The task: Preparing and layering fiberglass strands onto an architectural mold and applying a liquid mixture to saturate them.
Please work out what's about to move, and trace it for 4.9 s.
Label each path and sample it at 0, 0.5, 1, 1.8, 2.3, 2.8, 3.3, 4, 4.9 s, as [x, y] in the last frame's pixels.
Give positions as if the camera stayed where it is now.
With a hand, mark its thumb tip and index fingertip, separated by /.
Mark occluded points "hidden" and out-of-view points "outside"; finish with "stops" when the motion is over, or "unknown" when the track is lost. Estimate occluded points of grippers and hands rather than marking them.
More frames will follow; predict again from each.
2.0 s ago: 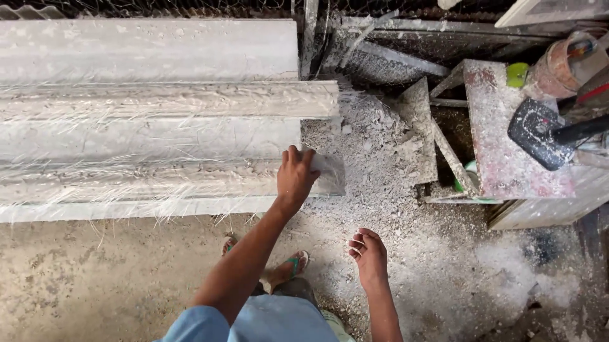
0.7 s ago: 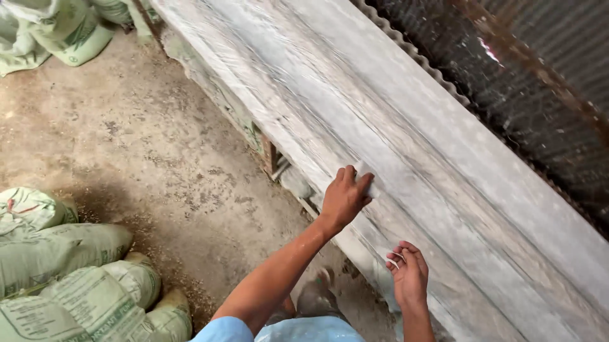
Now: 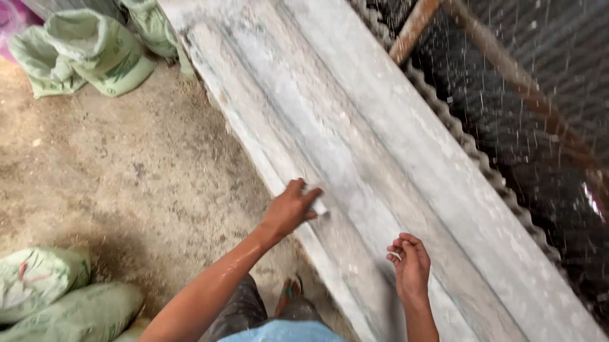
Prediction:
small plaster-coated plastic scoop: [313, 201] [264, 35] outside [241, 5] stops
left hand: [311, 205]/[315, 185] [263, 29]/[260, 7] outside [210, 2]/outside [257, 86]/[250, 66] [352, 253]/[344, 231] outside/[364, 326] [393, 341]/[388, 317] outside
right hand: [405, 243]/[401, 237] [330, 96]/[331, 95] [260, 24]/[263, 9] [258, 16]/outside [314, 93]/[315, 74] [415, 235]/[414, 209] [486, 329]/[482, 301] outside outside

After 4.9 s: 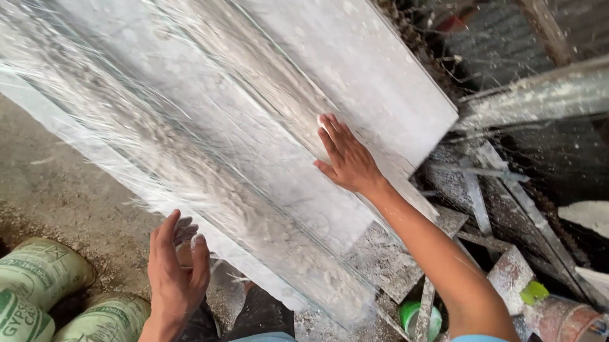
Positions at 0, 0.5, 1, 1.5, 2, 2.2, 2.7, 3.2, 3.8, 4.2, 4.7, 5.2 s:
left hand: [200, 240]/[178, 212] [195, 275]/[166, 249] [59, 164]/[25, 137] outside outside outside outside outside outside outside outside [220, 333]/[209, 305]
right hand: [315, 161]/[320, 130] [303, 142]/[307, 108] [182, 42]/outside outside outside outside outside outside outside outside [132, 135]/[131, 98] [311, 269]/[301, 239]

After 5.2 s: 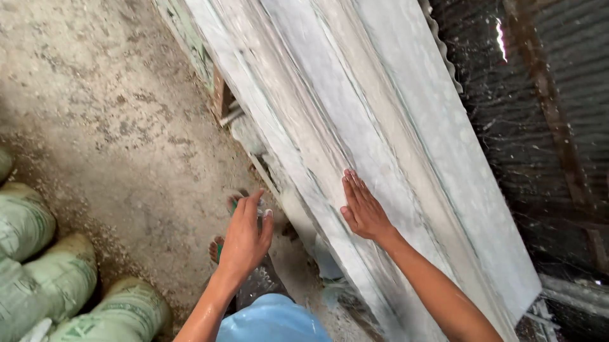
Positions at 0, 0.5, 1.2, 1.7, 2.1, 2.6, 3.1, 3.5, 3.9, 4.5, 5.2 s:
left hand: [267, 212]/[262, 189] outside/[362, 329] outside outside outside outside [259, 282]/[251, 257] [168, 122]/[165, 105] outside outside outside
right hand: [342, 206]/[342, 178] [417, 329]/[414, 304] outside outside outside [380, 304]/[395, 291] [303, 177]/[314, 150] [213, 21]/outside outside outside outside

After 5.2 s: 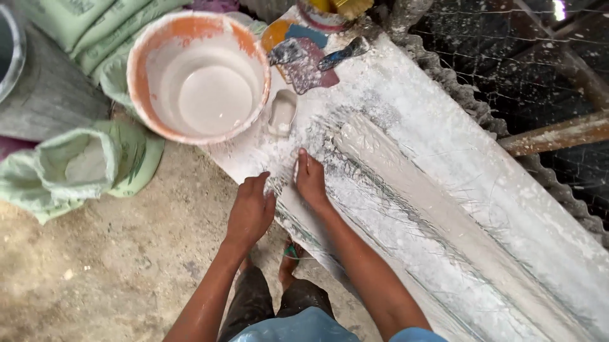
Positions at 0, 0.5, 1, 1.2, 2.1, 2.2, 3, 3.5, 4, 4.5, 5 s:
left hand: [271, 194]/[269, 174] [292, 178]/[297, 173] [288, 176]/[299, 176] [285, 175]/[305, 180] outside outside outside outside outside outside outside
right hand: [302, 153]/[291, 170] [314, 208]/[315, 193] [300, 214]/[321, 202] [333, 241]/[356, 235] outside outside outside outside outside outside outside

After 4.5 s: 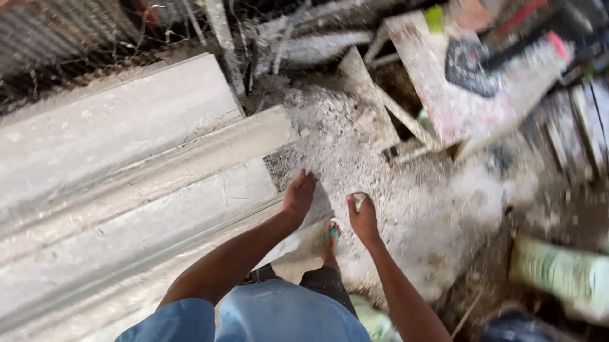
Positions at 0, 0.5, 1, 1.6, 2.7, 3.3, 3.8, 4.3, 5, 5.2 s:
left hand: [308, 197]/[314, 185] [358, 187]/[371, 170] [253, 239]/[260, 232] [342, 198]/[329, 185] [320, 202]/[318, 204] [291, 224]/[286, 213] [314, 222]/[297, 210] [336, 217]/[322, 208] [314, 243]/[303, 230] [305, 251]/[289, 238]
right hand: [350, 195]/[352, 192] [356, 178]/[360, 157] [313, 204]/[311, 200] [320, 169]/[321, 179] [337, 189]/[323, 182] [327, 199]/[312, 189] [326, 196]/[311, 191] [329, 197]/[311, 190] [324, 214]/[305, 196] [303, 224]/[284, 206]

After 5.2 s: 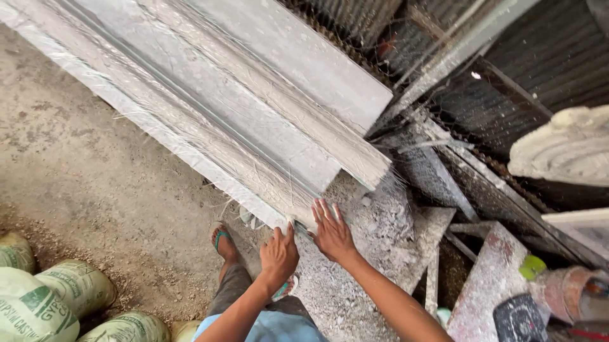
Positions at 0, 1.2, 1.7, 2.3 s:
left hand: [287, 245]/[289, 226] [93, 84]/[102, 80] outside outside
right hand: [307, 232]/[313, 206] [113, 82]/[106, 54] [16, 7]/outside outside

